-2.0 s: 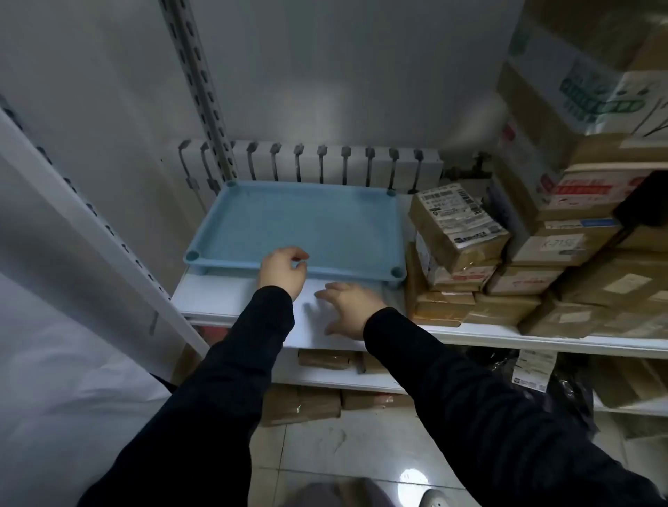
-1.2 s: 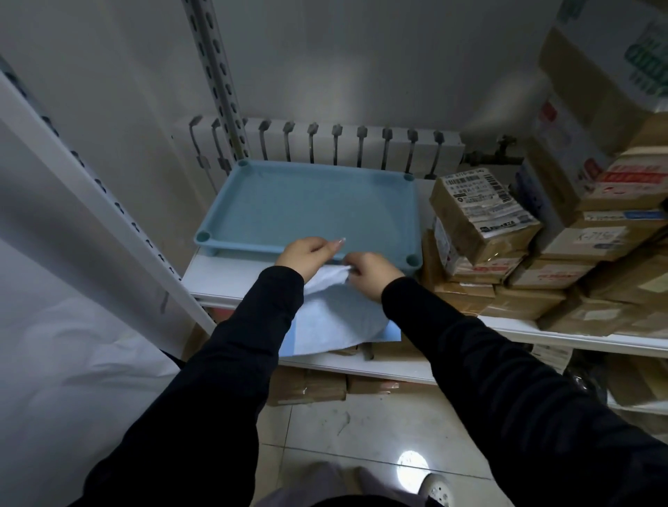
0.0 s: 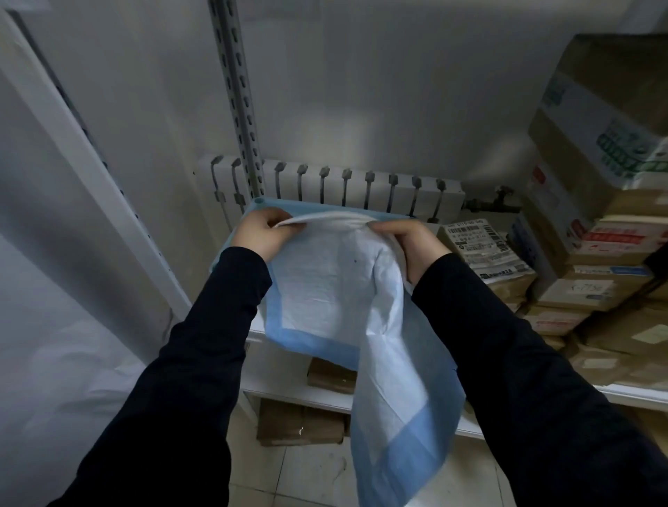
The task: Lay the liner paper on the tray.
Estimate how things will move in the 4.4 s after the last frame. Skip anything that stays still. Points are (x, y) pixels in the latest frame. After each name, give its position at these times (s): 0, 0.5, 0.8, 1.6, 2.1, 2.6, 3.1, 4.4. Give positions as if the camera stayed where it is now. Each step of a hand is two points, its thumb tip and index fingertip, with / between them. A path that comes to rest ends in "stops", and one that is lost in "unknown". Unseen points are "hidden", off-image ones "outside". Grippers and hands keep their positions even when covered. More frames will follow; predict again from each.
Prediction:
blue plastic tray: (313, 208) (313, 208) (313, 208) (313, 208) (310, 258) (306, 277) stops
white liner paper with blue border: (360, 303) (319, 194) (308, 228) (344, 189) (359, 199) (340, 205) (345, 205) (319, 265)
left hand: (302, 219)/(299, 223) (237, 169)/(299, 180) (303, 190)/(304, 193) (319, 191)/(312, 197) (330, 294)/(335, 281) (323, 319)/(324, 316) (340, 248)/(334, 282) (246, 255)/(197, 275)
right hand: (366, 234)/(348, 235) (369, 183)/(348, 172) (307, 266)/(297, 239) (372, 201)/(349, 174) (368, 207)/(346, 190) (357, 210)/(333, 196) (361, 211)/(337, 197) (356, 319)/(372, 323)

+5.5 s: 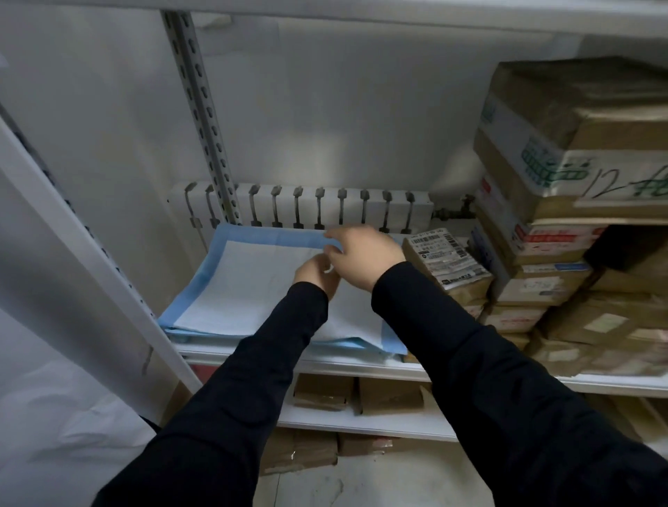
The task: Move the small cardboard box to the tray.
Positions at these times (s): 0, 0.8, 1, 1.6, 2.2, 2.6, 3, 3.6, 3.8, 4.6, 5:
small cardboard box with large shipping label: (447, 266) (430, 258) (405, 260) (375, 257) (365, 254) (351, 229) (337, 232) (256, 231) (228, 218) (220, 235) (232, 231)
small cardboard box with red-printed tape: (470, 309) (470, 309) (470, 309) (444, 277) (439, 265) (413, 230) (375, 251) (291, 260) (263, 252) (238, 270) (239, 269)
left hand: (330, 265)/(329, 264) (430, 263)/(425, 276) (396, 260)/(396, 269) (366, 262)/(368, 265) (356, 254)/(360, 257) (335, 236)/(349, 240) (323, 235)/(333, 237) (242, 241)/(249, 235) (211, 229)/(221, 229) (202, 238)/(207, 242) (212, 231)/(221, 239)
right hand: (329, 241)/(326, 234) (450, 243)/(434, 238) (453, 254)/(441, 232) (408, 279)/(451, 252) (409, 266)/(444, 225) (438, 225)/(412, 221) (398, 241)/(381, 254) (302, 260)/(299, 261) (271, 249)/(269, 252) (234, 257)/(242, 262) (242, 244)/(246, 251)

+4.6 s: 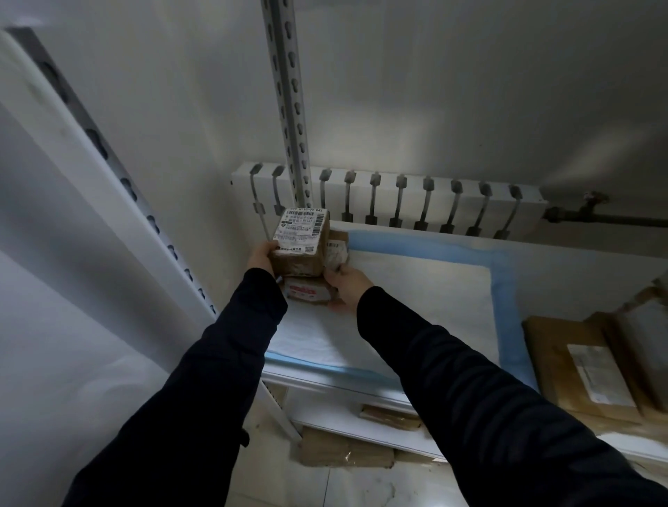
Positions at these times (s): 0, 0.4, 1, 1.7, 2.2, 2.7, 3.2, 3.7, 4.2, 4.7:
small cardboard box with large shipping label: (301, 239) (313, 235) stops
plain brown box with small white label: (580, 371) (580, 371) (580, 371) (580, 371) (576, 371) (587, 373) (572, 352) (581, 316) (634, 282) outside
left hand: (282, 243)/(288, 249) (294, 236)/(302, 246) (296, 233)/(267, 239) (491, 308)/(498, 309) (554, 380)/(529, 369) (603, 424)/(551, 348) (598, 377)/(524, 322) (546, 301)/(562, 306) (569, 265)/(612, 264) (602, 260)/outside
right hand: (317, 269)/(322, 271) (329, 255)/(328, 260) (336, 272)/(335, 251) (523, 307)/(507, 294) (563, 352)/(581, 332) (595, 345)/(572, 346) (604, 318)/(619, 295) (644, 291)/(632, 274) outside outside

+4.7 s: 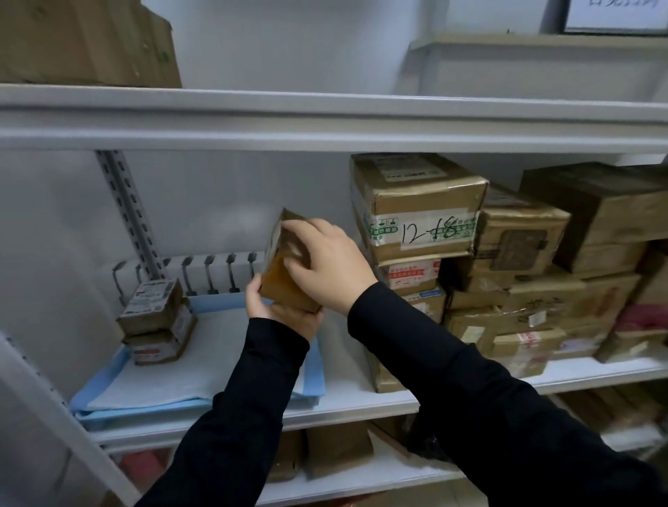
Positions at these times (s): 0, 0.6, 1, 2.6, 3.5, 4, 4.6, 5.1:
plain brown box with small white label: (290, 267) (256, 292) (220, 308) (196, 323) stops
large cardboard box marked 12-18: (415, 206) (415, 206) (415, 206) (415, 206) (415, 206) (406, 203) (298, 224) (264, 259)
left hand: (265, 269)/(301, 260) (203, 303)/(251, 310) (209, 310)/(223, 319) (158, 321)/(162, 320) unknown
right hand: (286, 253)/(281, 214) (254, 284)/(263, 288) (217, 315)/(228, 327) (217, 296)/(226, 305) (322, 223)/(310, 227) (375, 220)/(365, 210) (334, 212)/(356, 172) (294, 240)/(284, 250)

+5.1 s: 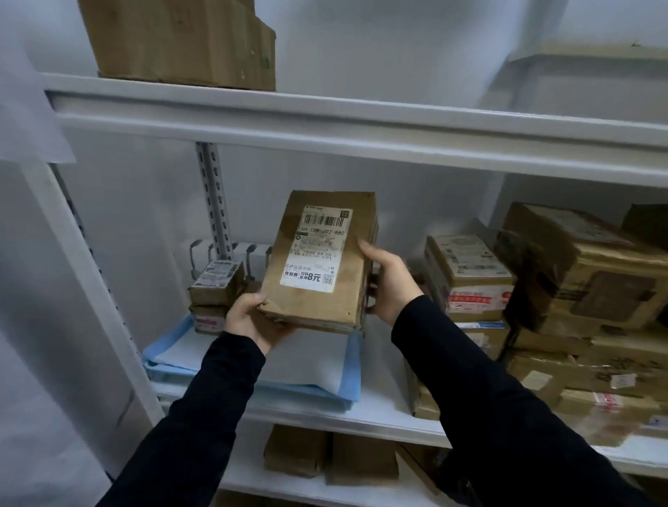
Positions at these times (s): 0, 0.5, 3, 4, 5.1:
large cardboard box marked 12-18: (322, 258) (317, 279) (316, 326) stops
labelled cardboard box with red-printed tape: (469, 275) (469, 275) (469, 275) (457, 267) (378, 283)
cardboard box with blue tape labelled K-7156: (482, 335) (482, 335) (482, 335) hidden (447, 303)
left hand: (278, 296)/(291, 281) (300, 280)/(284, 278) (301, 324)/(285, 329) (420, 278)/(428, 285) (368, 288)/(376, 285)
right hand: (355, 246)/(344, 254) (304, 266)/(342, 255) (338, 321)/(337, 329) (437, 249)/(444, 229) (436, 320)/(467, 283)

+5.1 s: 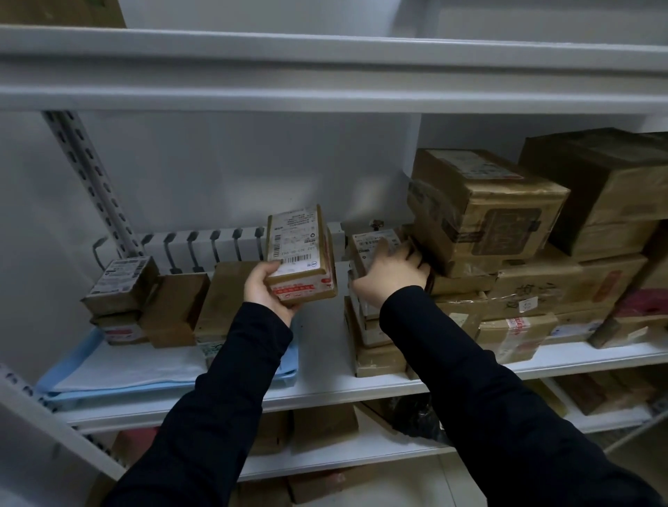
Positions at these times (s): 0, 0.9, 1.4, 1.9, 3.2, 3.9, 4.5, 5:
labelled cardboard box with red-printed tape: (300, 254) (231, 260) (179, 280) (166, 280) (150, 280) (155, 280) (142, 279) (141, 271)
cardboard box with blue tape labelled K-7156: (376, 261) (318, 241) (277, 262) (250, 250) (62, 247) (96, 257) (90, 258) (71, 264)
left hand: (281, 264)/(291, 259) (183, 276)/(224, 274) (138, 286)/(161, 287) (144, 271)/(156, 281) (38, 245)/(53, 268) (75, 254)/(106, 282) (62, 268)/(76, 302) (156, 278)/(117, 275)
right hand: (357, 283)/(385, 239) (358, 247)/(327, 243) (297, 253)/(279, 261) (269, 242)/(251, 249) (136, 287)/(139, 244) (162, 289)/(163, 273) (148, 291)/(163, 247) (212, 283)/(225, 277)

